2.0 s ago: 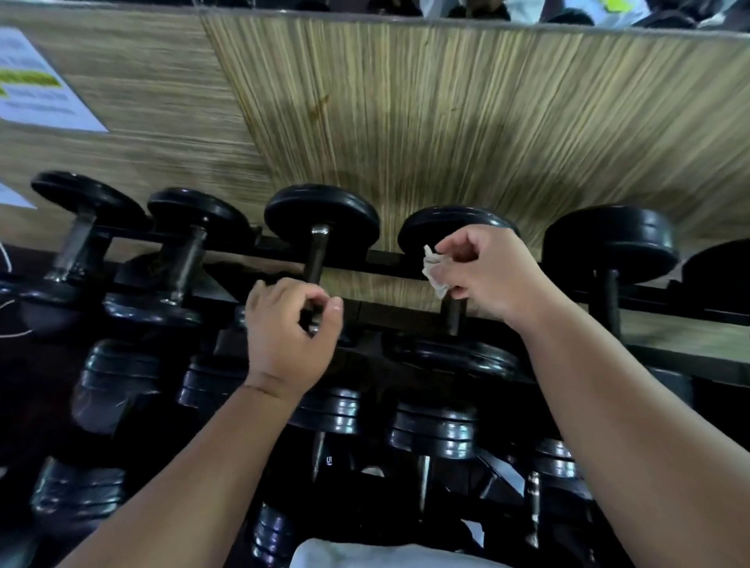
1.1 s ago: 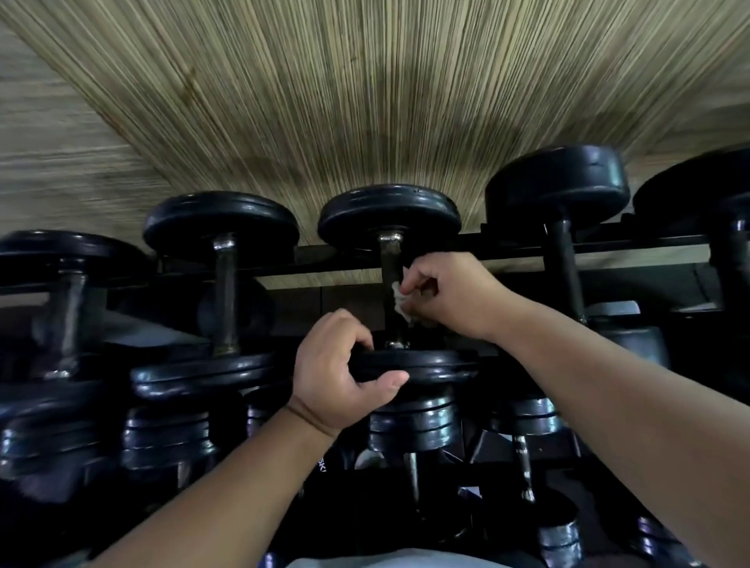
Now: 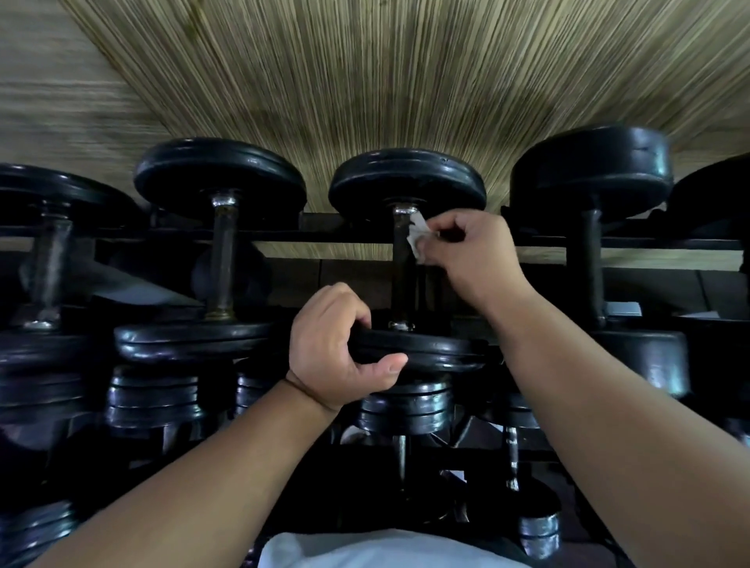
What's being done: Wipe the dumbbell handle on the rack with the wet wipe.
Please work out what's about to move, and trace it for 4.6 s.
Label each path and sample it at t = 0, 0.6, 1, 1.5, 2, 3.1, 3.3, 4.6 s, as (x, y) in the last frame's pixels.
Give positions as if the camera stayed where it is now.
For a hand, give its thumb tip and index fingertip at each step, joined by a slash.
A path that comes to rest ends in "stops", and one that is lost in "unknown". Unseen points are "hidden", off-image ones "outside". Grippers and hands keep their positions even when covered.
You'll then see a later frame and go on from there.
crumpled white wet wipe: (418, 233) (418, 232) (422, 246) (395, 265) (401, 287) (396, 302) (464, 296) (594, 223)
left hand: (403, 333)/(362, 326) (404, 333)/(361, 326) (404, 333)/(361, 326) (399, 331)/(360, 324) (396, 334)/(360, 323) (399, 332)/(362, 322) (410, 342)/(379, 324) (655, 396)/(625, 316)
right hand: (418, 240)/(422, 231) (424, 232)/(421, 224) (422, 258)/(426, 238) (398, 275)/(398, 267) (401, 288)/(396, 281) (397, 309)/(398, 303) (455, 291)/(461, 283) (604, 227)/(602, 217)

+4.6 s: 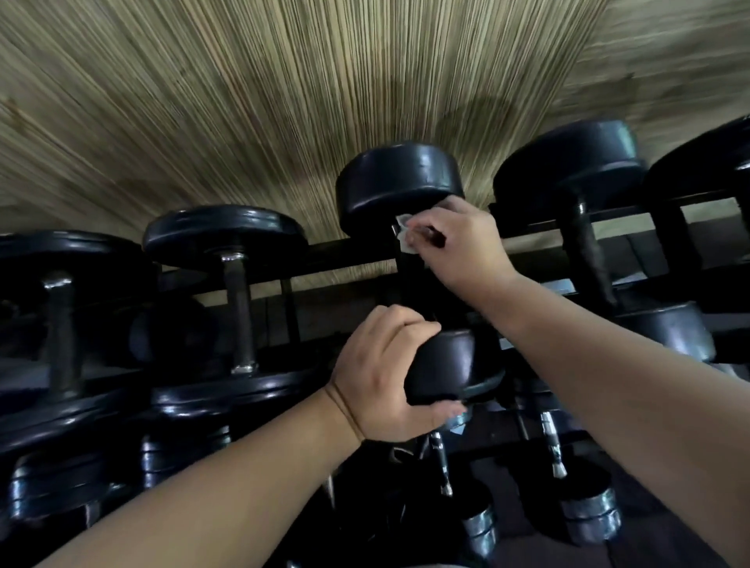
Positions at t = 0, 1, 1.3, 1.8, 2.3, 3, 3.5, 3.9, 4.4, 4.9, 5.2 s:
crumpled white wet wipe: (407, 233) (419, 254) (419, 248) (401, 272) (402, 255) (391, 291) (399, 292) (404, 302) (412, 292) (420, 311) (429, 296)
right hand: (416, 236)/(413, 227) (418, 250)/(418, 243) (410, 263)/(410, 237) (404, 279)/(415, 279) (406, 258)/(404, 246) (397, 291)/(392, 293) (421, 299)/(395, 300) (419, 300)/(403, 295) (423, 292)/(412, 284) (425, 311)/(422, 308) (438, 298)/(435, 295)

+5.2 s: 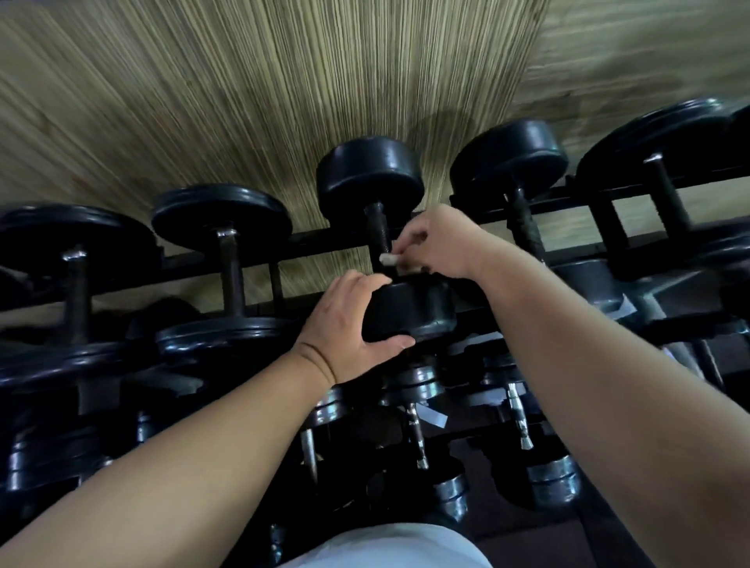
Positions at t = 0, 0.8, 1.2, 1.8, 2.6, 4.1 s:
crumpled white wet wipe: (390, 259) (532, 352) outside outside outside (528, 203)
left hand: (409, 336)/(386, 282) (455, 360)/(436, 320) (502, 536)/(496, 467) outside/(695, 535) (713, 332)/(664, 298) (571, 270)/(547, 264)
right hand: (398, 261)/(395, 258) (540, 353)/(545, 332) outside/(643, 546) outside outside (536, 202)/(538, 199)

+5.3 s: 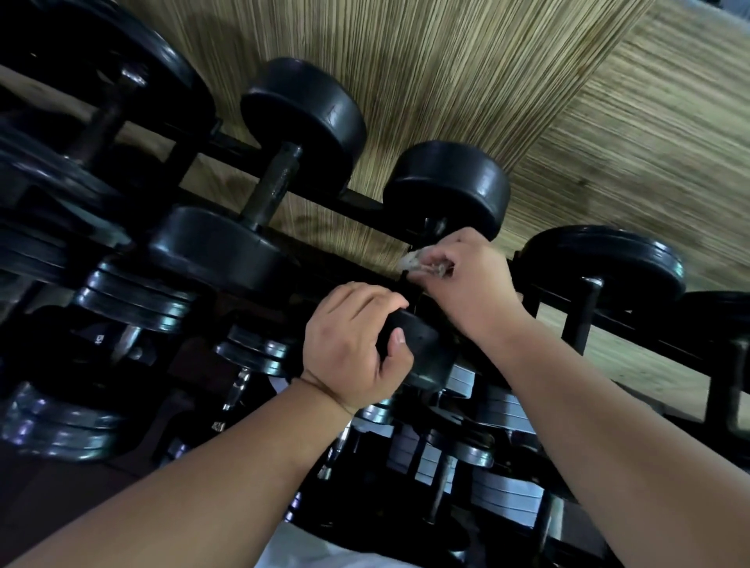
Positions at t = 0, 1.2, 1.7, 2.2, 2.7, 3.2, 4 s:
crumpled white wet wipe: (416, 263) (431, 245) (422, 247) (428, 247) (426, 262) (418, 281) (512, 307)
left hand: (397, 319)/(397, 300) (396, 323)/(398, 300) (398, 324)/(399, 303) (400, 326)/(401, 304) (401, 330)/(402, 304) (401, 330)/(402, 304) (413, 331)/(411, 310)
right hand: (412, 270)/(422, 265) (436, 245)/(440, 236) (429, 239)/(432, 240) (440, 248)/(439, 247) (436, 256)/(436, 255) (426, 277)/(426, 272) (520, 309)/(522, 303)

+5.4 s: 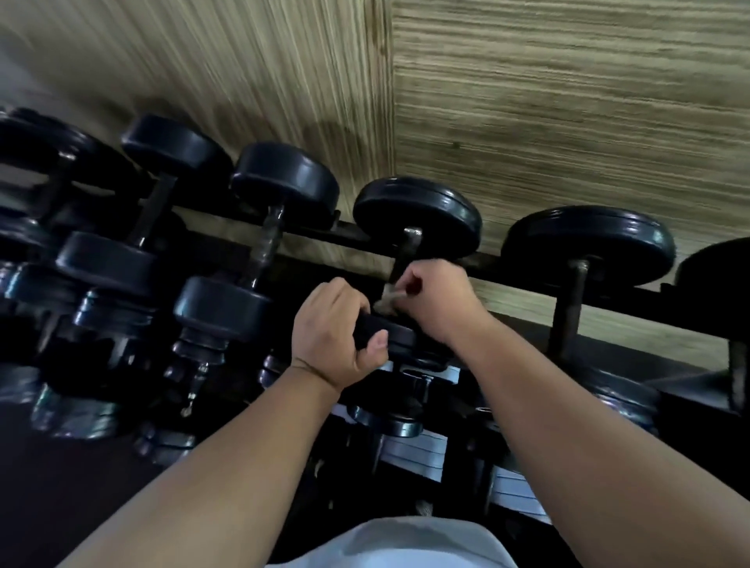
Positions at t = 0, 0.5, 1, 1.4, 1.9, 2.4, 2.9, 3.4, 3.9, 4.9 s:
crumpled white wet wipe: (388, 301) (392, 308) (399, 281) (388, 302) (390, 279) (388, 302) (395, 265) (405, 291) (414, 258) (423, 278)
right hand: (392, 295)/(398, 293) (394, 305)/(397, 305) (406, 284)/(393, 275) (384, 315)/(383, 312) (401, 280)/(388, 270) (403, 308)/(383, 300) (413, 273)/(396, 261) (415, 292)/(406, 284) (421, 256)/(419, 253) (433, 275)/(424, 274)

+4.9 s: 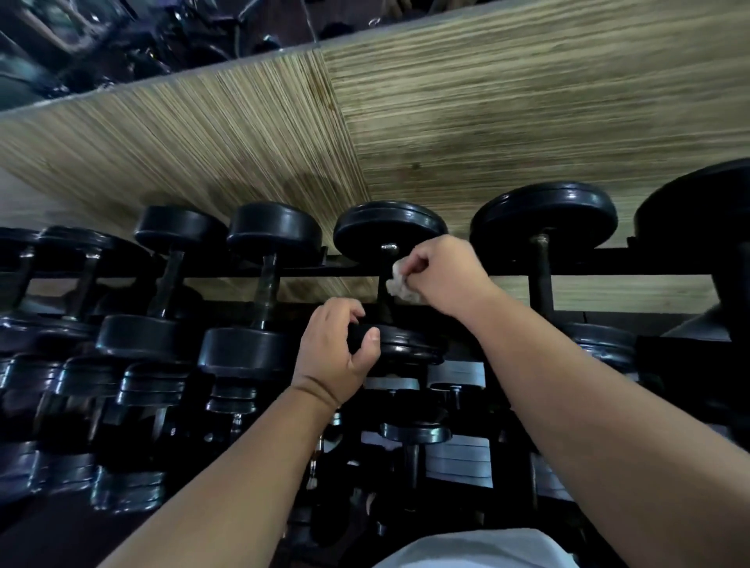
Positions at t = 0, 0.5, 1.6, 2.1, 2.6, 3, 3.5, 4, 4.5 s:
crumpled white wet wipe: (401, 282) (543, 273) (543, 292) (538, 275) (544, 276) (537, 272) (534, 304) (538, 303) (542, 291)
left hand: (373, 327)/(362, 317) (451, 335)/(442, 301) (540, 326)/(540, 316) (536, 325)/(534, 320) stops
right hand: (409, 277)/(400, 278) (551, 271)/(546, 267) (555, 294)/(545, 293) (539, 287)/(541, 272) (551, 278)/(543, 261) (539, 274)/(532, 257) (535, 304)/(528, 300) (536, 301)/(540, 294) (549, 290)/(549, 280)

